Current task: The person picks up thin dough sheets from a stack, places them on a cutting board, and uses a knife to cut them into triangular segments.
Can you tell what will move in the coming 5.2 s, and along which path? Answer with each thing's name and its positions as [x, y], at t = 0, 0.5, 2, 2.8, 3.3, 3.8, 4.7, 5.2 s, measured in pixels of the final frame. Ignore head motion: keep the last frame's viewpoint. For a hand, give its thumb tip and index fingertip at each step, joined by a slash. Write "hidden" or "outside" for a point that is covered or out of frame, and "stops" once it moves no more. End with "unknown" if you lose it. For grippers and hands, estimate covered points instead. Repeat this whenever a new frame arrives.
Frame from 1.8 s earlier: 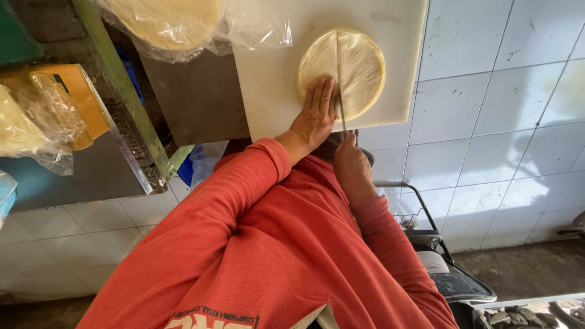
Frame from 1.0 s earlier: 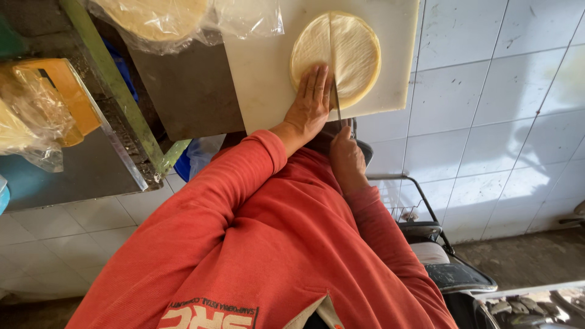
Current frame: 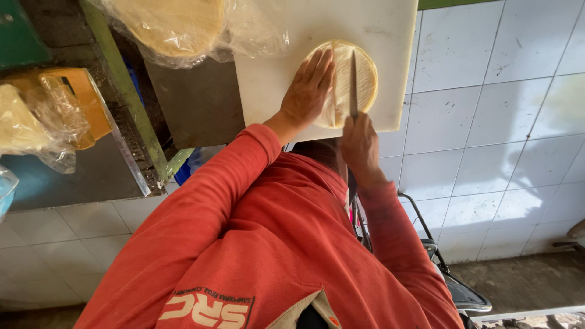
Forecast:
kitchen knife: [354, 93] [345, 77] [341, 49] [341, 104] [340, 113] [342, 111] [346, 110] [345, 123]
left hand: [329, 87]/[329, 62] [320, 62]/[315, 38] [324, 67]/[333, 42] [337, 82]/[342, 55] [336, 80]/[342, 54] [342, 91]/[350, 66] [333, 128]/[343, 118] [336, 123]/[342, 114]
right hand: [349, 120]/[354, 121] [341, 99]/[348, 103] [335, 108]/[348, 70] [341, 132]/[348, 134] [338, 138]/[346, 140] [339, 138]/[346, 140] [342, 140]/[349, 138] [342, 147]/[352, 145]

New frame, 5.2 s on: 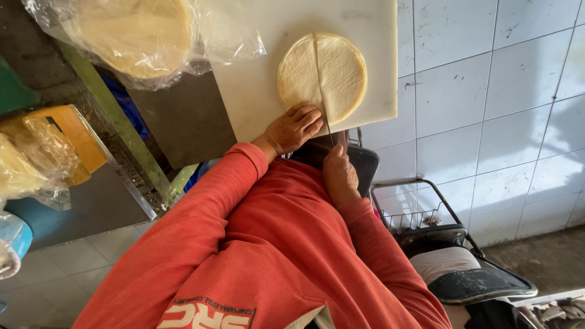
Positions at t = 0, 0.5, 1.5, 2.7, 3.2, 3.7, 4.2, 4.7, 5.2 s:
kitchen knife: [328, 124] [327, 123] [321, 96] [343, 4] [348, 13] stops
stack of thin dough sheets: [323, 78] [323, 78] [323, 78] [323, 78] [321, 84] [320, 84] [321, 84] [301, 85] [272, 109]
left hand: [316, 126]/[321, 117] [313, 119]/[320, 105] [312, 117]/[315, 108] [296, 80]/[281, 74] [296, 82]/[280, 80] [296, 82]/[283, 78] [297, 83]/[284, 79] [295, 86]/[283, 85] [267, 114]/[270, 112]
right hand: [328, 149]/[338, 145] [328, 154]/[338, 147] [320, 124]/[329, 122] [350, 23]/[355, 6] [345, 89]/[368, 82] [340, 86]/[360, 84] [341, 85]/[364, 78] [336, 94]/[348, 87] [294, 118]/[287, 125]

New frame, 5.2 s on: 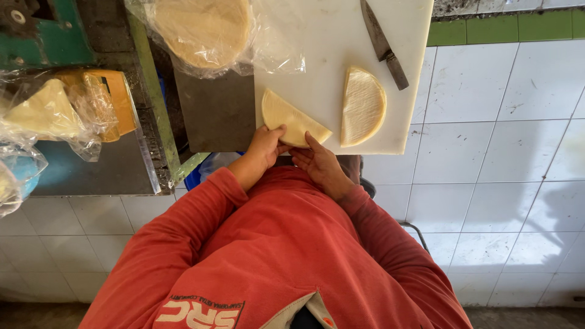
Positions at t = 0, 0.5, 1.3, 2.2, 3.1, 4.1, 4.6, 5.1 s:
stack of thin dough sheets: [292, 121] [286, 125] [316, 117] [319, 110] [343, 91] [331, 111] [327, 117] [315, 127]
left hand: [285, 125]/[287, 123] [274, 120]/[271, 121] [325, 153]/[328, 153] [335, 143]/[339, 149] [343, 109]/[334, 93] [340, 137]/[319, 144] [342, 138]/[321, 135] [347, 132]/[318, 114]
right hand: [310, 133]/[300, 139] [312, 131]/[313, 128] [345, 99]/[350, 97] [339, 83]/[346, 78] [365, 115]/[376, 107] [345, 91]/[346, 67] [345, 90]/[351, 71] [340, 107]/[343, 91]

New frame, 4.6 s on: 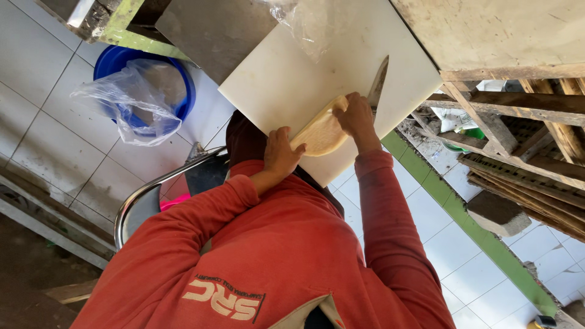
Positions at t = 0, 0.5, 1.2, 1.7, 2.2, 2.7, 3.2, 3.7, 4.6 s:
kitchen knife: [377, 90] [377, 90] [377, 90] [377, 90] [377, 90] [377, 90] [377, 90] [371, 106] [322, 127]
stack of thin dough sheets: [323, 130] [317, 135] [310, 123] [326, 102] [324, 118] [335, 105] [328, 101] stops
left hand: [305, 147]/[288, 129] [314, 146]/[305, 112] [291, 127]/[290, 111] [304, 99]/[303, 79] [297, 112]/[298, 95] [309, 117]/[318, 92] [308, 136]/[317, 103] [315, 132]/[322, 112] [314, 125]/[321, 108]
right hand: [335, 109]/[349, 97] [327, 123]/[337, 111] [330, 119]/[336, 117] [348, 105]/[357, 106] [343, 120]/[354, 121] [314, 127]/[331, 107] [349, 127]/[372, 116] [358, 131]/[372, 126] [314, 153]/[326, 138]

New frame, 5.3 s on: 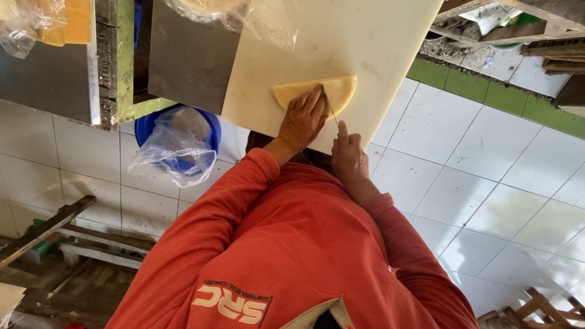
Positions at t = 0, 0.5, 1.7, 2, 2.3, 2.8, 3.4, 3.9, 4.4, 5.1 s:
left hand: [325, 116]/[323, 95] [326, 119]/[323, 97] [308, 125]/[313, 88] [311, 124]/[314, 92] [323, 112]/[320, 95] stops
right hand: [335, 142]/[341, 122] [337, 142]/[342, 122] [337, 144]/[341, 127] [336, 143]/[342, 122] [336, 143]/[342, 124] [339, 141]/[343, 128] [340, 145]/[345, 134] stops

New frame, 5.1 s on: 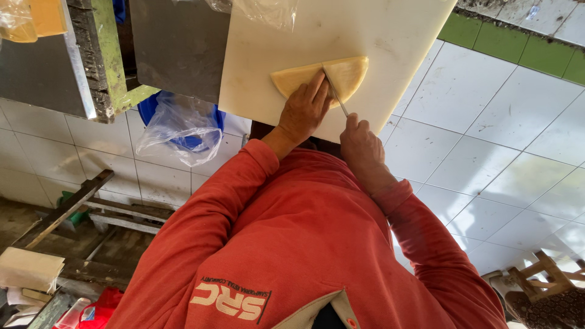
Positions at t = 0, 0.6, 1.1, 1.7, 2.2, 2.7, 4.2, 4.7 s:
kitchen knife: [337, 97] [337, 96] [338, 95] [332, 83] [330, 75] [330, 74] [329, 65] [332, 68]
left hand: [330, 99]/[325, 79] [329, 102]/[325, 79] [329, 101]/[327, 83] [338, 108]/[344, 76] [343, 107]/[346, 76] [347, 108]/[347, 76] [344, 106]/[344, 68] [346, 108]/[349, 71]

